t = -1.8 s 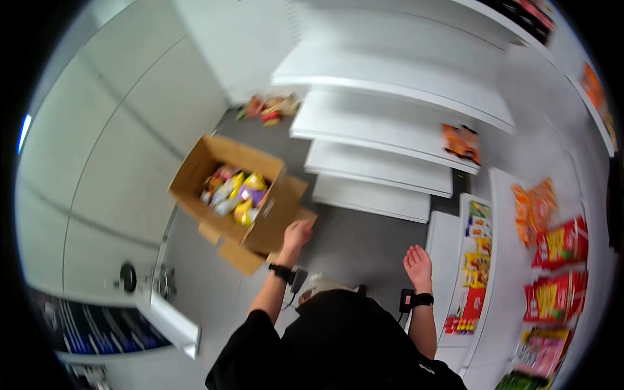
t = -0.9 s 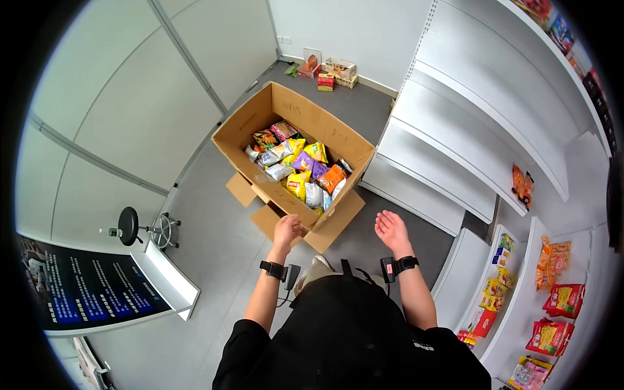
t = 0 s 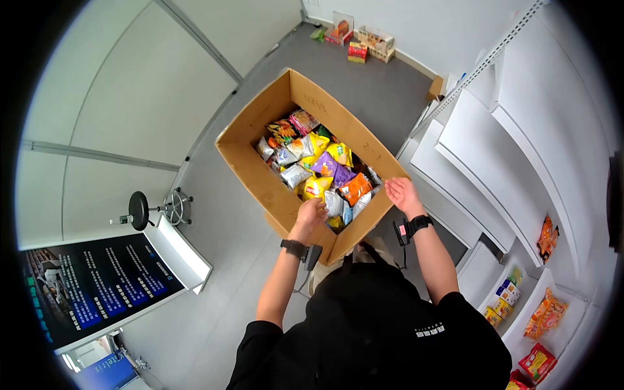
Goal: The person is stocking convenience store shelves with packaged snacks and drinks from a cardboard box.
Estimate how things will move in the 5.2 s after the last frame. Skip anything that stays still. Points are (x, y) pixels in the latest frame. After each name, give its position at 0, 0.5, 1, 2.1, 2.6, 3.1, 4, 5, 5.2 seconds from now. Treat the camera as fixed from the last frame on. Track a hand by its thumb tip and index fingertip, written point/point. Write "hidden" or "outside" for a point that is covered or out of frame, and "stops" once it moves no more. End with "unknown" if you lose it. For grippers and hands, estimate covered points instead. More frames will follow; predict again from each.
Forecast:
orange and black snack bag: (356, 189) (356, 189) (356, 189) (339, 183) (371, 214) (433, 254) (504, 304) (534, 228) (535, 229)
left hand: (319, 199)/(322, 199) (338, 189)/(337, 195) (344, 188)/(338, 190) (329, 189)/(330, 189) (355, 251)/(355, 249) (410, 274)/(411, 269) (489, 316)/(491, 309) (534, 236)/(532, 233) (535, 236)/(534, 234)
right hand: (400, 178)/(392, 179) (401, 169)/(393, 173) (402, 169)/(394, 175) (375, 180)/(368, 189) (373, 229)/(367, 220) (437, 277)/(430, 264) (504, 326)/(502, 316) (536, 296)/(533, 288) (538, 292)/(534, 284)

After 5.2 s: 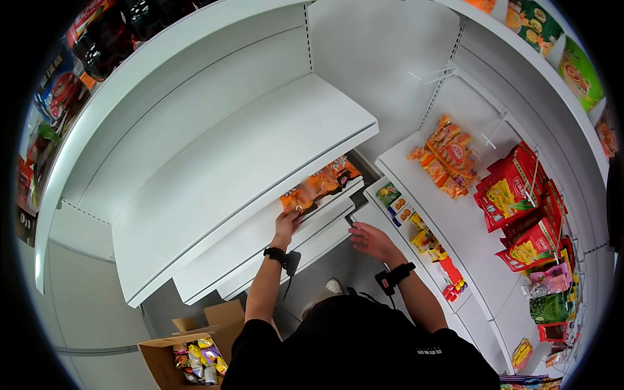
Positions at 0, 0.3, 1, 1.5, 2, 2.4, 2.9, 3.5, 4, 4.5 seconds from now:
left hand: (296, 212)/(296, 211) (298, 211)/(293, 216) (307, 291)/(300, 289) (289, 351)/(292, 349) outside outside outside (200, 388)/(205, 386) (214, 360)/(216, 361) (209, 357)/(211, 357)
right hand: (364, 226)/(355, 225) (362, 226)/(354, 227) (394, 280)/(383, 280) (382, 305)/(373, 308) (316, 351)/(312, 351) (269, 388)/(269, 389) outside (204, 347)/(211, 347) (196, 334)/(201, 340) (198, 333)/(204, 339)

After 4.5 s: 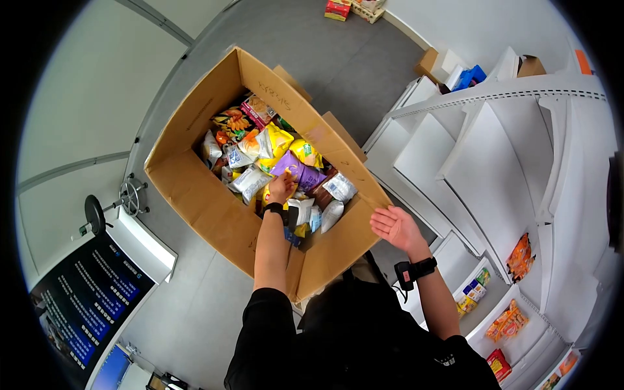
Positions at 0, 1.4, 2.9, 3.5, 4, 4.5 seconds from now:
purple snack bag: (296, 172) (364, 314) (471, 335) (497, 321) (509, 306) (512, 304)
left hand: (286, 172)/(288, 174) (337, 326)/(341, 319) (477, 332)/(474, 331) (505, 315)/(503, 317) (513, 307)/(510, 310) (512, 306)/(509, 308)
right hand: (393, 207)/(378, 211) (398, 332)/(396, 311) (459, 351)/(463, 343) (489, 332)/(489, 328) (506, 314)/(504, 311) (509, 313)/(507, 309)

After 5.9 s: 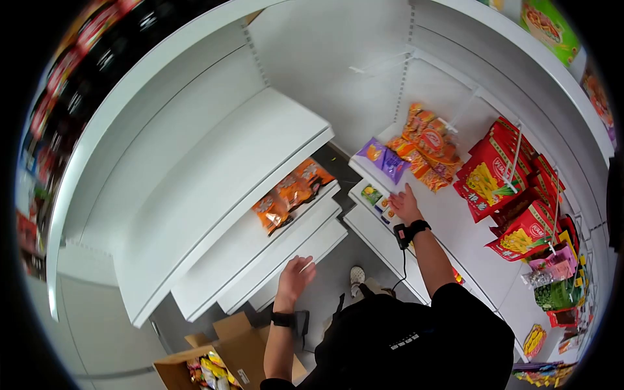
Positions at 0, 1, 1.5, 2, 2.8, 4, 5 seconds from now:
brown snack bag: hidden (239, 359) (239, 359) (239, 359) (239, 359) (231, 357) (203, 375)
left hand: (296, 259)/(303, 261) outside outside outside (226, 380)/(230, 379) (232, 363)/(233, 365) (218, 385)/(221, 386)
right hand: (408, 184)/(398, 192) (263, 313)/(264, 318) (221, 327)/(225, 334) (193, 338)/(202, 342) (196, 346)/(209, 346) (198, 344)/(207, 346) (208, 379)/(210, 369)

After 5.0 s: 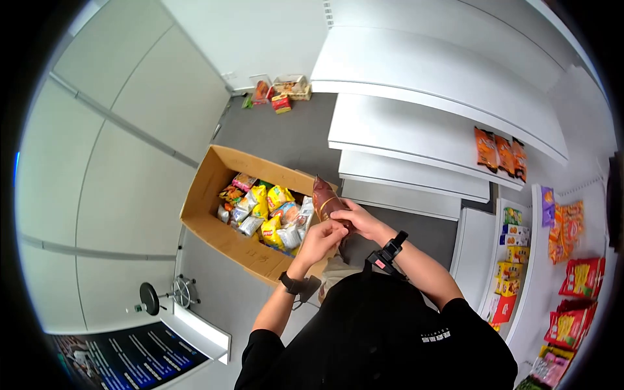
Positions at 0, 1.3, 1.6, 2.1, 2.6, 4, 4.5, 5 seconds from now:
brown snack bag: (328, 203) (440, 218) (475, 224) (546, 244) stops
left hand: (341, 229)/(341, 232) (431, 211)/(432, 206) (471, 217)/(468, 213) (502, 207)/(493, 205) (503, 206)/(495, 203) (330, 247)/(332, 244) (285, 264)/(291, 263) (266, 238)/(272, 239)
right hand: (335, 212)/(333, 205) (472, 244)/(455, 230) (489, 244)/(484, 236) (547, 259)/(545, 256) (553, 257)/(549, 256) (476, 212)/(462, 217) (379, 191)/(369, 201) (321, 164)/(322, 176)

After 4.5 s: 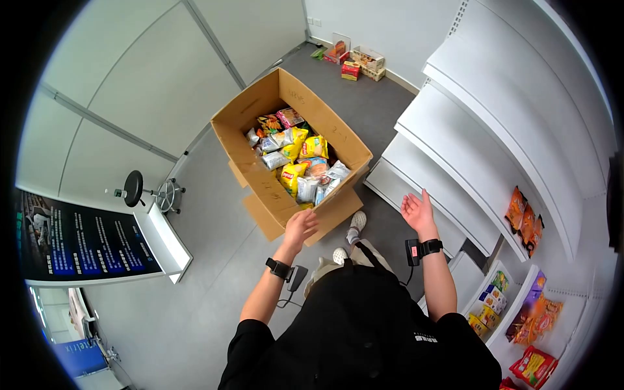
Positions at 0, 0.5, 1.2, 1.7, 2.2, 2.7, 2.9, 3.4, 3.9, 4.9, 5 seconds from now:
yellow Lay's chip bag: (293, 177) (293, 177) (293, 177) (293, 177) (293, 163) (310, 130) (335, 134) (433, 182) (486, 262) (533, 261) (539, 254)
left hand: (307, 210)/(311, 212) (297, 176)/(301, 181) (303, 157)/(303, 162) (310, 167)/(305, 165) (297, 161)/(299, 165) (306, 125)/(310, 130) (327, 121)/(331, 129) (441, 188)/(445, 184) (491, 263)/(494, 231) (551, 237)/(547, 241) (556, 232)/(552, 236)
right hand: (424, 189)/(409, 194) (385, 137)/(377, 148) (370, 132)/(365, 150) (364, 137)/(359, 146) (365, 139)/(364, 146) (339, 134)/(351, 132) (336, 150)/(361, 128) (427, 208)/(450, 197) (486, 286)/(496, 269) (530, 283)/(535, 269) (538, 278)/(543, 266)

